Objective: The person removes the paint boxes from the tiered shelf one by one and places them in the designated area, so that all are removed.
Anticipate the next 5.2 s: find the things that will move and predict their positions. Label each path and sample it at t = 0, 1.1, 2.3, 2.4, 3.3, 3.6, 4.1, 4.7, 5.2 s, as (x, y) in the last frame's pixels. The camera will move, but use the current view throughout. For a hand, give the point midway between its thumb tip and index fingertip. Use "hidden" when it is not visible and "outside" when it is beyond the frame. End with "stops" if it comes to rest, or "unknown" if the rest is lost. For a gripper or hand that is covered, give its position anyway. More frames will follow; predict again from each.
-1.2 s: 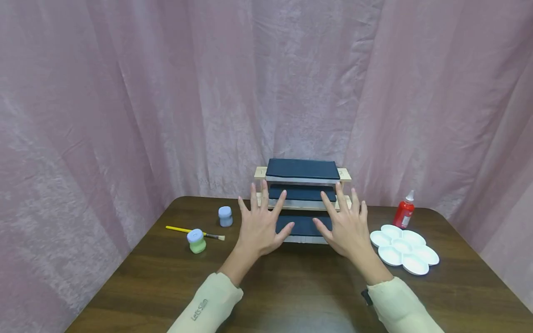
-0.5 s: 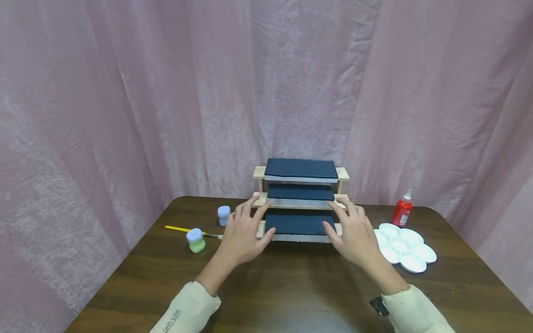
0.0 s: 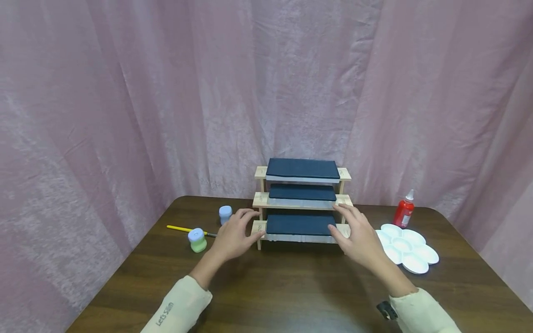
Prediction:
right hand: (327, 216) (326, 220) (327, 212) (327, 210) (334, 189) (333, 185) (329, 179) (326, 177) (330, 179)

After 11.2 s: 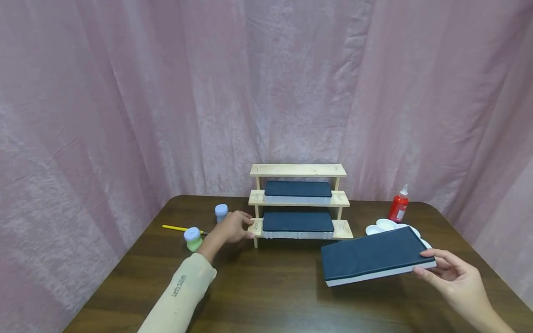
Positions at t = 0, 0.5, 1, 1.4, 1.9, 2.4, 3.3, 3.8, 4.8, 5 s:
flat dark blue paint box: (375, 255) (378, 261) (381, 264) (382, 266) (384, 270) (384, 273) (387, 280) (393, 283) (399, 288) (399, 289)
right hand: (413, 262) (416, 266) (419, 268) (421, 272) (422, 271) (424, 275) (426, 284) (429, 293) (435, 302) (434, 300)

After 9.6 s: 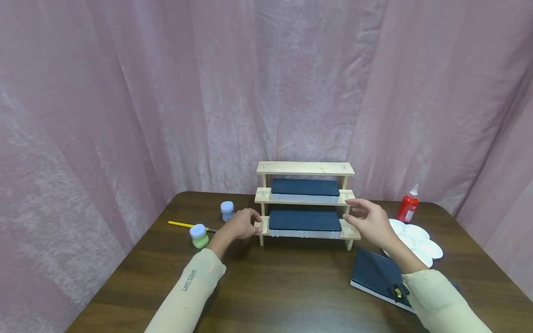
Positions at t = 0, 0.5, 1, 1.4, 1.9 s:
right hand: (342, 209) (333, 197) (325, 191) (323, 190) (319, 190)

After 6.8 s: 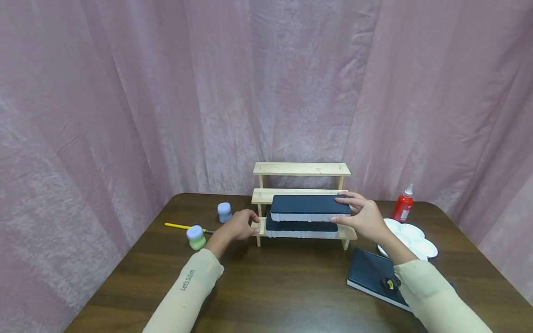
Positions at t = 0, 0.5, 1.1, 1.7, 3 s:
flat dark blue paint box: (311, 206) (311, 212) (312, 221) (313, 232) (313, 256)
right hand: (330, 208) (331, 212) (334, 219) (336, 228) (333, 247)

